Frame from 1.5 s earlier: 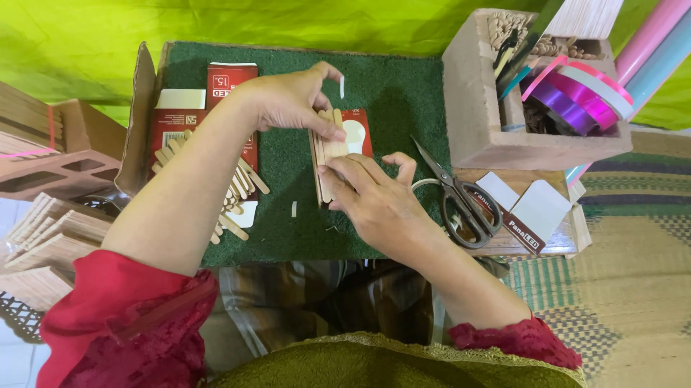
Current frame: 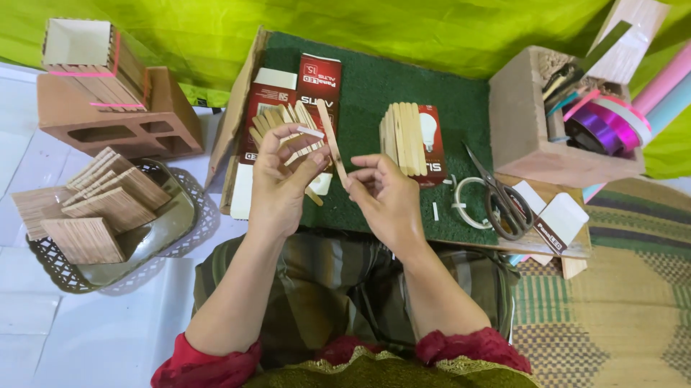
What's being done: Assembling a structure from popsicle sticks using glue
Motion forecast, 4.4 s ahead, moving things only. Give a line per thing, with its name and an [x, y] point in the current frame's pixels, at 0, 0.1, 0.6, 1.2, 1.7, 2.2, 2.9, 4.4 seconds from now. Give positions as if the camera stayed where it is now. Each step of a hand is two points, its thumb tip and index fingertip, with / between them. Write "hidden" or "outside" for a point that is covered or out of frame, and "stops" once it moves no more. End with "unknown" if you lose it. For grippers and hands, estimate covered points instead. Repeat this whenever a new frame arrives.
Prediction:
wooden popsicle stick: [333, 143] [341, 153] [381, 190] [327, 116] [339, 111] stops
wooden popsicle stick: hidden hidden hidden hidden hidden hidden [316, 132] [516, 204]
small white tape strip: [310, 131] [321, 139] [350, 161] hidden hidden [264, 188] hidden hidden
left hand: [321, 156]/[302, 125] [336, 167]/[311, 132] [388, 212]/[337, 162] [283, 229]/[235, 210] [274, 233]/[238, 211] [291, 211]/[259, 187] [305, 166]/[274, 137] [486, 235]/[493, 197]
right hand: [351, 181]/[354, 162] [359, 194]/[362, 175] [403, 233]/[409, 210] [337, 150]/[338, 141] [317, 153]/[319, 148] [324, 157]/[323, 138] [323, 160]/[324, 143] [530, 203]/[531, 196]

